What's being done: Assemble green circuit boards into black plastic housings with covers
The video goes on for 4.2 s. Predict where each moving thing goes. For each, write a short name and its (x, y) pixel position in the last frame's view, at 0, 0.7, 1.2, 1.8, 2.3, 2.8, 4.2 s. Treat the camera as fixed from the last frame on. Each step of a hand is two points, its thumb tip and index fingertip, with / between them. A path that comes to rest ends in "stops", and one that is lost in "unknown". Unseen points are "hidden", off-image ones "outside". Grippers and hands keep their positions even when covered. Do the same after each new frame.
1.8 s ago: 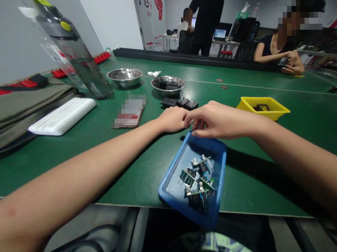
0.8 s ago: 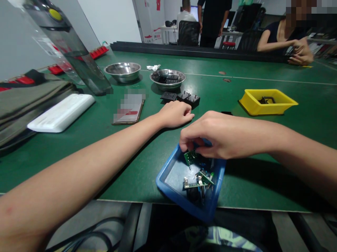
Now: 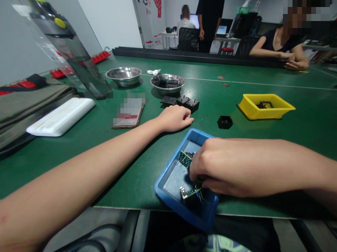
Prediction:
blue plastic tray: (187, 179) (187, 179) (191, 176) (210, 61) (212, 84) (226, 74) (226, 74)
yellow plastic tray: (266, 106) (266, 106) (266, 106) (266, 106) (266, 106) (267, 102) (210, 64)
green circuit board: (210, 144) (210, 117) (212, 124) (213, 131) stops
left hand: (191, 120)/(184, 124) (191, 120)/(184, 124) (191, 120)/(184, 124) (190, 120)/(184, 124) (191, 120)/(183, 124) (191, 119)/(183, 124) (201, 106)/(196, 107)
right hand: (208, 183)/(210, 189) (214, 113)/(206, 114) (212, 144)/(215, 144) (224, 84)/(227, 89) (223, 95)/(221, 91) (240, 93)/(248, 98) (206, 102)/(199, 96)

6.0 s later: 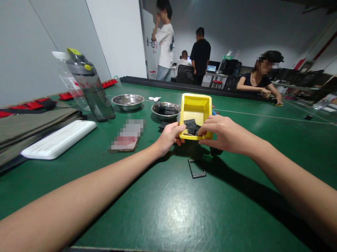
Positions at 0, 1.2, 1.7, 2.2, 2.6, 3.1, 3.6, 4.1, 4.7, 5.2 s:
yellow plastic tray: (196, 117) (197, 119) (210, 110) (249, 124) (251, 128) stops
green circuit board: (207, 157) (207, 157) (207, 157) (207, 157) (207, 157) (207, 157) (204, 158) (210, 143) (209, 148) (210, 148)
black plastic housing: (216, 150) (216, 150) (216, 150) (216, 150) (216, 150) (210, 142) (198, 145) stops
thin black plastic frame: (197, 169) (197, 169) (197, 169) (197, 169) (197, 169) (197, 169) (197, 169) (197, 169) (197, 169) (193, 175)
black plastic cover: hidden (197, 161) (197, 166) (197, 166) (197, 166) (197, 166) (197, 166) (197, 166) (197, 166) (195, 177)
left hand: (187, 126)/(187, 130) (189, 127)/(186, 133) (187, 122)/(190, 130) (192, 130)/(190, 134) (193, 145)/(191, 148) (204, 155)/(204, 138) (194, 149)/(195, 141) stops
right hand: (200, 143)/(200, 140) (196, 159)/(196, 162) (211, 127)/(209, 127) (235, 124)/(236, 123) (221, 139)/(216, 136) (207, 146)/(205, 137) (205, 158)/(203, 150) (212, 146)/(213, 148) (214, 149)/(216, 152) (198, 187)/(191, 171)

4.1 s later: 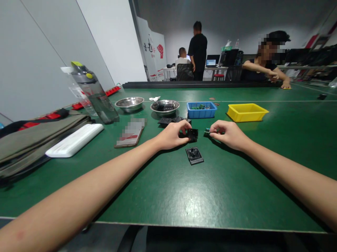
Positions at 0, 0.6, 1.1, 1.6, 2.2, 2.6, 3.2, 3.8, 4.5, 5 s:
black plastic housing: (193, 135) (192, 135) (193, 135) (192, 135) (192, 136) (189, 125) (192, 127) (192, 129) (196, 128) (197, 129)
thin black plastic frame: (195, 157) (195, 157) (191, 162) (207, 158) (214, 137) (216, 138) (216, 138) hidden hidden hidden
black plastic cover: (194, 155) (194, 155) (192, 164) (208, 157) (214, 136) stops
left hand: (190, 140)/(191, 132) (190, 140)/(190, 133) (191, 140)/(191, 133) (191, 141)/(190, 133) (191, 142)/(190, 134) (191, 136)/(185, 125) (194, 137)/(189, 126) (191, 138)/(193, 126) stops
right hand: (209, 135)/(211, 136) (210, 136)/(213, 140) (195, 172)/(188, 159) (210, 164)/(213, 159) (214, 137)/(219, 137) (218, 127)/(224, 133) (215, 129)/(215, 123) (192, 136)/(192, 126) (201, 136)/(199, 126) (203, 136)/(201, 125)

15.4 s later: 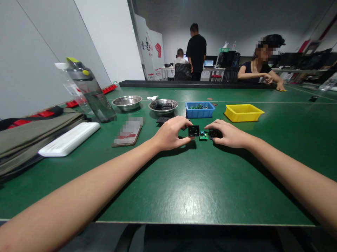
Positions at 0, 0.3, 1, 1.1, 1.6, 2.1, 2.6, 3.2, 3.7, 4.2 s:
black plastic housing: (194, 131) (194, 131) (194, 131) (194, 131) (193, 133) (189, 136) stops
black plastic cover: (215, 132) (217, 131) (217, 123) (219, 126) (219, 127) (214, 123) (219, 127) hidden hidden hidden
left hand: (193, 137)/(192, 129) (193, 137)/(192, 129) (192, 137)/(192, 129) (192, 138)/(192, 129) (191, 139)/(192, 130) (189, 142)/(188, 134) (189, 142)/(189, 133) (189, 142)/(189, 134) (189, 142)/(189, 133) (192, 141)/(192, 130)
right hand: (212, 140)/(204, 131) (213, 138)/(207, 131) (216, 122)/(214, 123) (217, 123)/(216, 124) (217, 129)/(215, 127) (213, 122)/(216, 121) (219, 128)/(216, 128) (204, 141)/(203, 138) (202, 142)/(203, 139) (203, 137)/(205, 131)

